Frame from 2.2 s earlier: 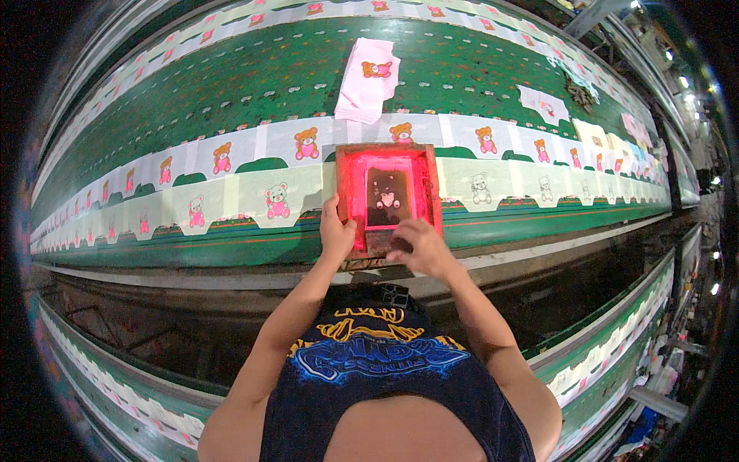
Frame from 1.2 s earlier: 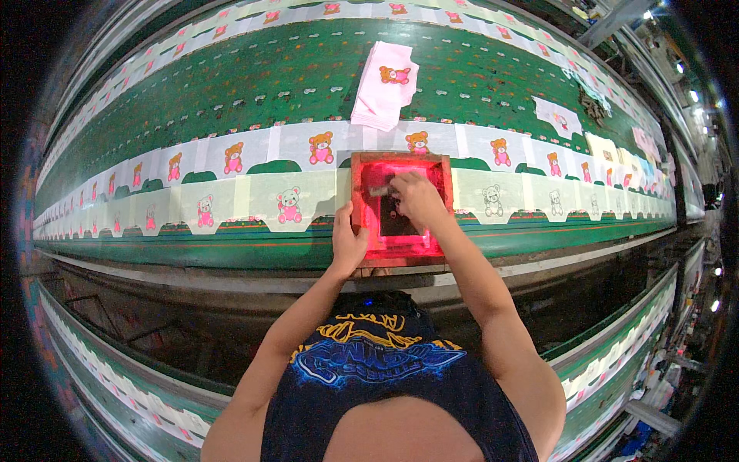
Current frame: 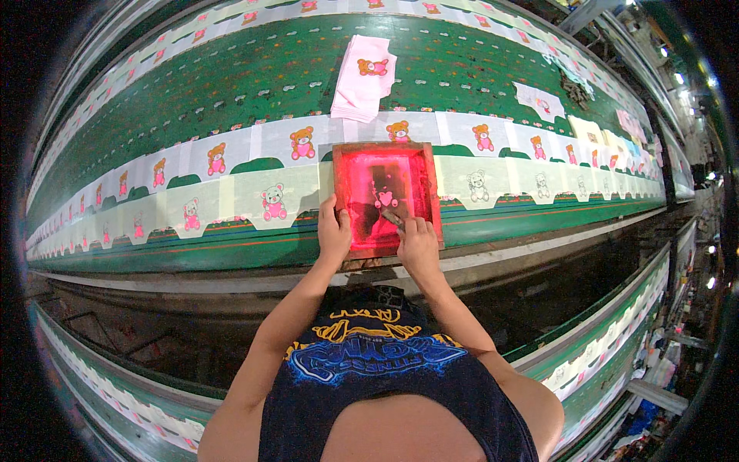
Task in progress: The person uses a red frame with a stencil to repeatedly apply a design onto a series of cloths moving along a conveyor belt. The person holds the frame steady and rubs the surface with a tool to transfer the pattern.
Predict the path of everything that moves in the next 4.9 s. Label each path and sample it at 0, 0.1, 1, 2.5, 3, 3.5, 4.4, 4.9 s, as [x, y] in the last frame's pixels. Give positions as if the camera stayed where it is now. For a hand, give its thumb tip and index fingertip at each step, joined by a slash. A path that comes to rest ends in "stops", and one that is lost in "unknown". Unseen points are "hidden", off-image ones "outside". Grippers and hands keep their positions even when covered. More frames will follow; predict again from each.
red screen printing frame: [386, 200] [387, 200] [386, 200] [466, 192] [471, 193] [465, 193] [468, 193] [482, 190]
small brown squeegee: [395, 218] [399, 209] [387, 224] [479, 231] [484, 231] [473, 212] [481, 229] [487, 232]
left hand: [343, 211]/[333, 196] [343, 211]/[334, 195] [345, 211]/[335, 196] [432, 209]/[419, 187] [428, 210]/[416, 187] [431, 212]/[421, 188] [435, 212]/[424, 189] [446, 210]/[439, 186]
right hand: [403, 233]/[408, 221] [401, 224]/[410, 216] [403, 229]/[395, 215] [505, 212]/[508, 207] [504, 221]/[511, 209] [483, 222]/[481, 209] [490, 236]/[491, 220] [516, 211]/[518, 208]

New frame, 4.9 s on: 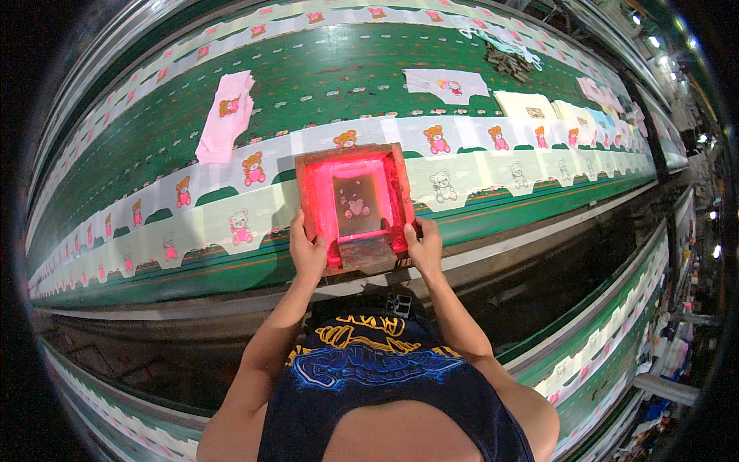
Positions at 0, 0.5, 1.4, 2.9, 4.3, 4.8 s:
red screen printing frame: [356, 207] [434, 194] [436, 195] [437, 196] [511, 183] [510, 182]
small brown squeegee: [367, 254] [445, 234] [454, 226] [460, 233] [536, 210] [536, 210]
left hand: [317, 235]/[301, 211] [396, 218]/[383, 195] [400, 216]/[388, 195] [404, 219]/[390, 197] [478, 202]/[468, 183] [482, 200]/[474, 180]
right hand: [406, 224]/[415, 219] [476, 210]/[481, 204] [458, 236]/[456, 221] [468, 237]/[471, 218] [542, 204]/[544, 195] [509, 182]/[520, 144]

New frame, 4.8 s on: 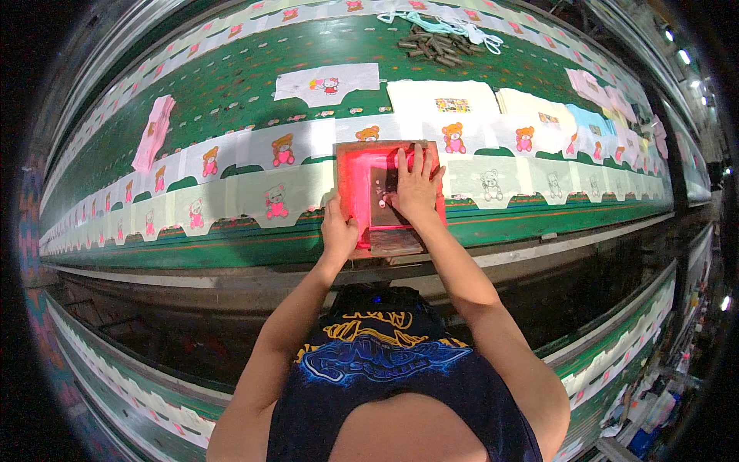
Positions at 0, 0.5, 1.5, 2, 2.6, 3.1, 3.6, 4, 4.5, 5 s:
right hand: [390, 198]/[407, 149] [393, 190]/[416, 139] [399, 190]/[420, 138] [403, 202]/[415, 151] [442, 202]/[446, 203] [450, 229]/[453, 213] [475, 212]/[455, 201] [447, 226]/[455, 221] [446, 246]/[461, 235] [445, 251]/[462, 229]

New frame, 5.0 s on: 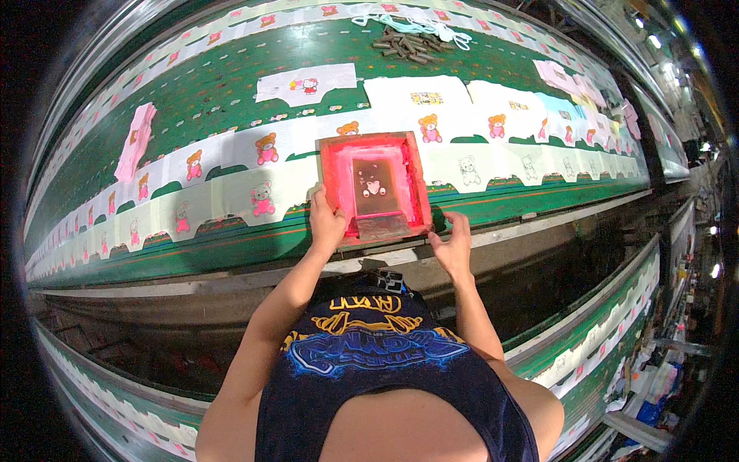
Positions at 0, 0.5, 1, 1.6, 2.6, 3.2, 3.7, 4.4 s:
red screen printing frame: [374, 188] [372, 188] [372, 190] [370, 189] [400, 182] [461, 177] stops
small brown squeegee: [382, 226] [377, 209] [374, 210] [373, 179] [412, 226] [472, 213] [482, 211] [470, 196]
left hand: [336, 208]/[323, 185] [337, 208]/[323, 186] [338, 211]/[323, 187] [338, 213]/[323, 189] [361, 208]/[348, 181] [425, 196]/[416, 172] stops
right hand: [430, 235]/[444, 212] [388, 215]/[388, 208] [393, 218]/[385, 205] [389, 184]/[384, 176] [448, 207]/[454, 203] [497, 198]/[499, 194] [492, 217]/[498, 199] [481, 203]/[477, 193]

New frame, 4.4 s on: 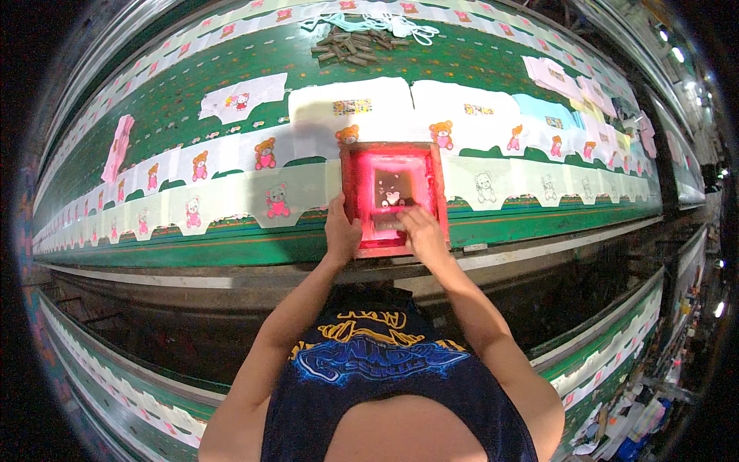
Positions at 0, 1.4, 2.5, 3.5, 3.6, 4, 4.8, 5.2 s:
red screen printing frame: [393, 198] [403, 194] [476, 194] stops
small brown squeegee: [393, 221] [408, 241] [479, 232] stops
left hand: [354, 219]/[341, 194] [361, 216]/[352, 188] [440, 209]/[432, 185] stops
right hand: [409, 229]/[403, 218] [451, 218]/[454, 215] [510, 220]/[513, 211] [474, 206]/[473, 186] [478, 203]/[477, 183] [483, 206]/[480, 188] [494, 168]/[503, 146] [515, 180]/[519, 165]

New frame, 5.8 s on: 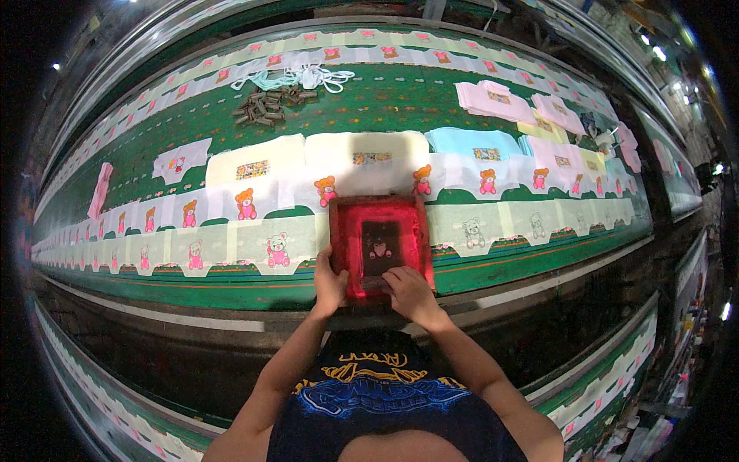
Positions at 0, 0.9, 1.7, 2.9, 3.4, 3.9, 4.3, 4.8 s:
red screen printing frame: [380, 247] [380, 249] [379, 248] [466, 239] stops
small brown squeegee: [382, 282] [380, 218] [386, 288] [471, 273] [468, 265] [466, 247] [462, 212] [475, 274]
left hand: [341, 271]/[332, 245] [342, 274]/[332, 249] [341, 272]/[331, 246] [432, 257]/[422, 236] stops
right hand: [393, 290]/[387, 275] [391, 220]/[386, 210] [422, 272]/[430, 262] [502, 258]/[506, 252] [481, 275]/[481, 263] [479, 245]/[477, 237] [477, 215]/[475, 211] [492, 279]/[494, 263]

